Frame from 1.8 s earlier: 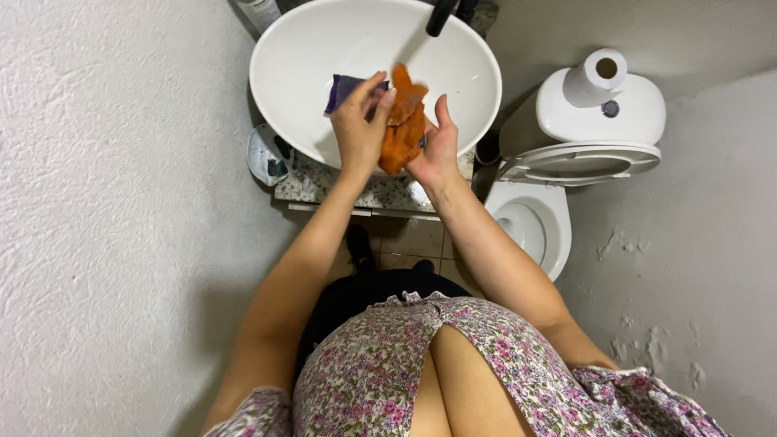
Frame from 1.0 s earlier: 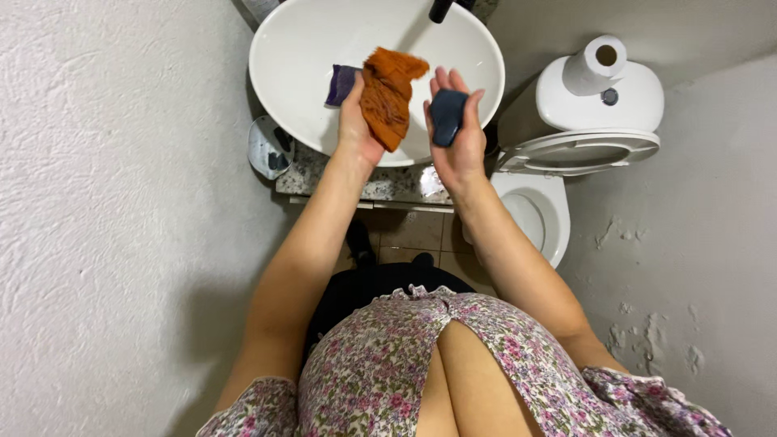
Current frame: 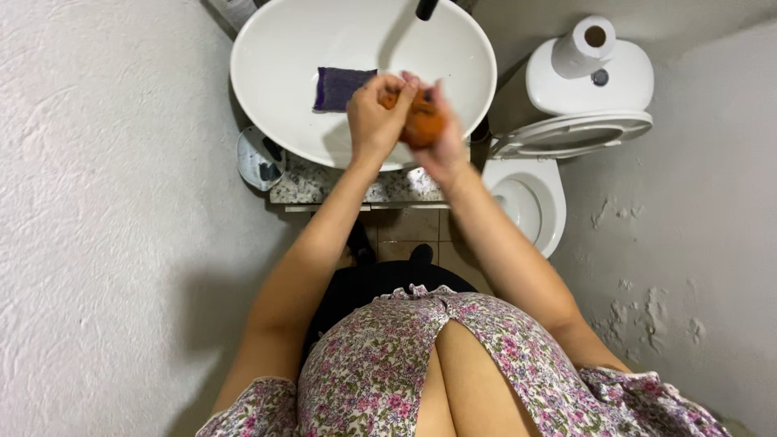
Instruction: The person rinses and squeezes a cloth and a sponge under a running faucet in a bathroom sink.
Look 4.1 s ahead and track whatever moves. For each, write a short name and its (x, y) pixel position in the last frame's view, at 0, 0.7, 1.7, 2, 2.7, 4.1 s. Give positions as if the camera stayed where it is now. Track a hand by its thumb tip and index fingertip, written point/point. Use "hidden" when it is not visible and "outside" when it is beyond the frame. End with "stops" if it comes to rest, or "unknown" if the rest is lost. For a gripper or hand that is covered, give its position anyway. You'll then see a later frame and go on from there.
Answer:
orange cloth: (419, 121) (393, 101) (403, 82) (400, 79) (391, 76) (378, 65)
dark blue soap bar: (437, 123) (491, 179) (400, 188) (400, 188) (400, 188) hidden
left hand: (412, 84)/(405, 95) (371, 67)/(382, 81) (390, 47)/(401, 67) (383, 51)/(395, 56) (377, 51)/(386, 41) (360, 46)/(376, 58)
right hand: (441, 82)/(400, 78) (485, 162)/(471, 171) outside unknown

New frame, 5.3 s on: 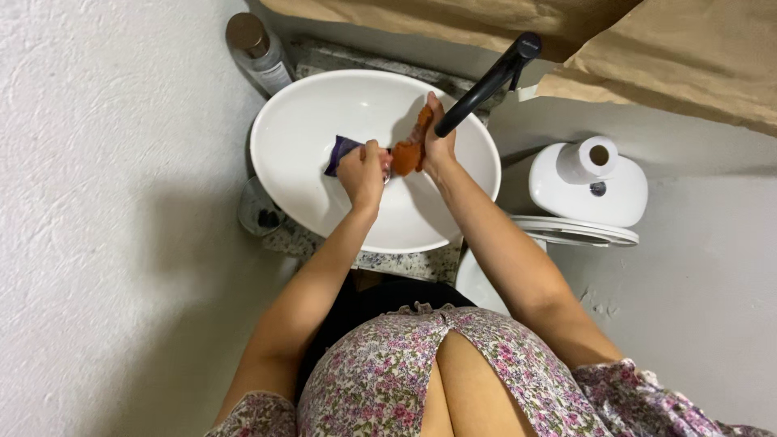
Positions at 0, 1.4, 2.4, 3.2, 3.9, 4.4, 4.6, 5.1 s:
orange cloth: (412, 147) (424, 133) (439, 129) (412, 152) (423, 148) (425, 166) (423, 157) (428, 151)
left hand: (375, 142)/(387, 156) (419, 99)/(429, 117) (394, 103)/(427, 96) (394, 140)/(409, 153) (394, 109)/(403, 112) (425, 124)/(424, 118) (419, 115)/(417, 111) (409, 119)/(398, 127)
right hand: (434, 96)/(428, 121) (428, 132)/(424, 164) (422, 115)/(431, 100) (427, 106)/(420, 129) (428, 183)/(449, 152) (428, 167)/(440, 167) (441, 160)/(445, 152) (461, 137)/(446, 135)

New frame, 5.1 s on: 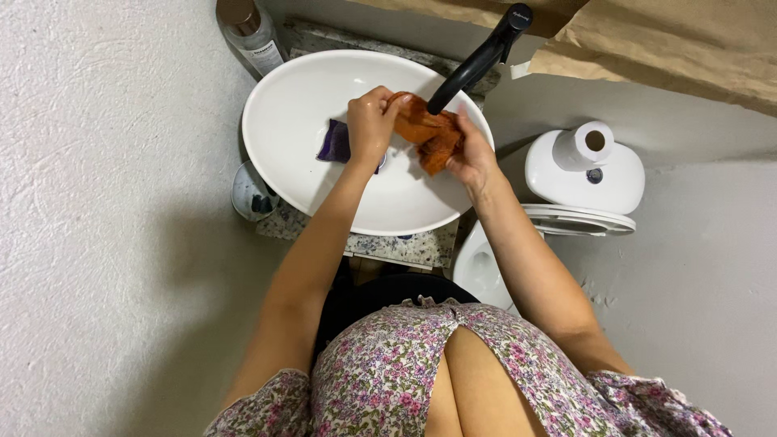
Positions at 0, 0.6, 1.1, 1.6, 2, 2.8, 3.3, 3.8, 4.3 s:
orange cloth: (429, 131) (418, 132) (421, 137) (432, 163) (421, 141) (423, 129) (426, 123) (426, 120) (426, 116)
left hand: (408, 97)/(398, 106) (421, 151)/(426, 150) (409, 104)/(411, 115) (428, 100)/(433, 112) (420, 79)/(427, 89) (438, 107)/(436, 84) (432, 70)/(429, 101) (415, 76)/(421, 91) (414, 60)/(420, 89)
right hand: (462, 117)/(446, 115) (440, 102)/(427, 107) (445, 107)/(435, 116) (451, 134)/(448, 146) (442, 130)/(428, 138) (434, 123)/(425, 125) (406, 151)/(413, 142) (405, 130)/(420, 132) (409, 132)/(424, 125)

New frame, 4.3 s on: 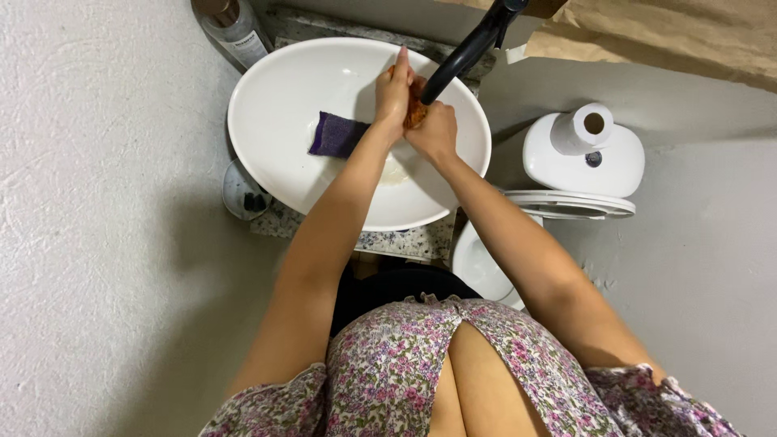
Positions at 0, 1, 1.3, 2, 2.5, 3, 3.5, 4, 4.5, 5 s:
orange cloth: (415, 108) (402, 113) (411, 128) (399, 113) (412, 119) (397, 112) (427, 116) (435, 124) (430, 135) (423, 128)
left hand: (401, 50)/(408, 80) (363, 61)/(404, 53) (391, 58)/(393, 90) (398, 82)/(405, 76) (396, 82)/(393, 92) (376, 123)/(393, 141) (408, 82)/(417, 90) (404, 82)/(420, 91) (399, 77)/(416, 83) (425, 84)/(428, 89)
right hand: (399, 125)/(415, 118) (407, 119)/(401, 117) (428, 115)/(433, 113) (405, 114)/(402, 109) (445, 85)/(426, 85) (425, 64)/(413, 73) (459, 91)/(440, 108) (473, 99)/(451, 117) (470, 103)/(452, 117) (468, 79)/(425, 94)

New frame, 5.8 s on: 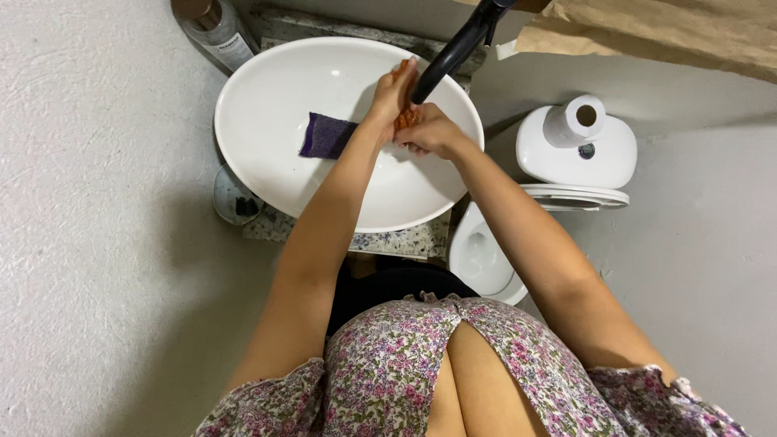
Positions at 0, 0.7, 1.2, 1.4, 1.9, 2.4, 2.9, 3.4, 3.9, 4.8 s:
orange cloth: (407, 112) (405, 103) (410, 96) hidden hidden hidden hidden (408, 121) (408, 113) (415, 134)
left hand: (414, 56)/(417, 79) (397, 66)/(403, 84) (377, 119)/(396, 73) (400, 126)/(428, 102) (399, 123)/(397, 118) (416, 143)/(400, 137) (420, 156)/(409, 138) (394, 137)/(364, 110) (373, 125)/(382, 138) (432, 86)/(427, 104)
right hand: (395, 143)/(399, 133) (396, 124)/(413, 115) (394, 127)/(403, 122) (395, 150)/(401, 144) (413, 119)/(414, 115) (410, 116)/(415, 108) (400, 100)/(399, 85) (423, 80)/(411, 92) (426, 71)/(415, 92) (497, 36)/(478, 46)

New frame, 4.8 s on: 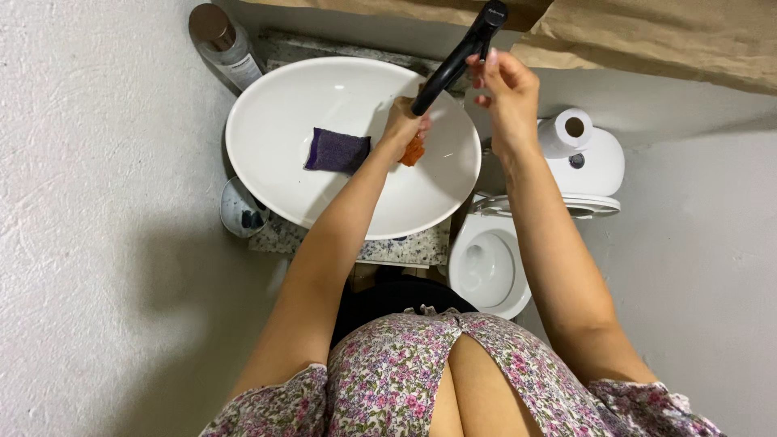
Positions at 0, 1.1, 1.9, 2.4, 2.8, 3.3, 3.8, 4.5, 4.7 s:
orange cloth: (413, 146) (418, 150) (414, 153) (412, 154) (426, 137) (442, 148) (436, 152) hidden hidden
purple sponge: (338, 152) (338, 152) (338, 152) (338, 152) (338, 152) (338, 152) (365, 154) (364, 175) (358, 175)
left hand: (429, 100)/(425, 117) (389, 166)/(417, 115) (408, 162)/(406, 161) (418, 176)/(417, 169) (435, 149)/(426, 163) (401, 156)/(382, 118) (363, 165)/(365, 125) (376, 115)/(388, 129) (384, 125)/(386, 134)
right hand: (491, 53)/(473, 62) (418, 160)/(419, 162) (420, 148)/(422, 143) (415, 153)/(415, 142) (425, 148)/(427, 106) (460, 112)/(442, 132) (439, 122)/(439, 137) (382, 153)/(383, 128) (385, 164)/(381, 144)

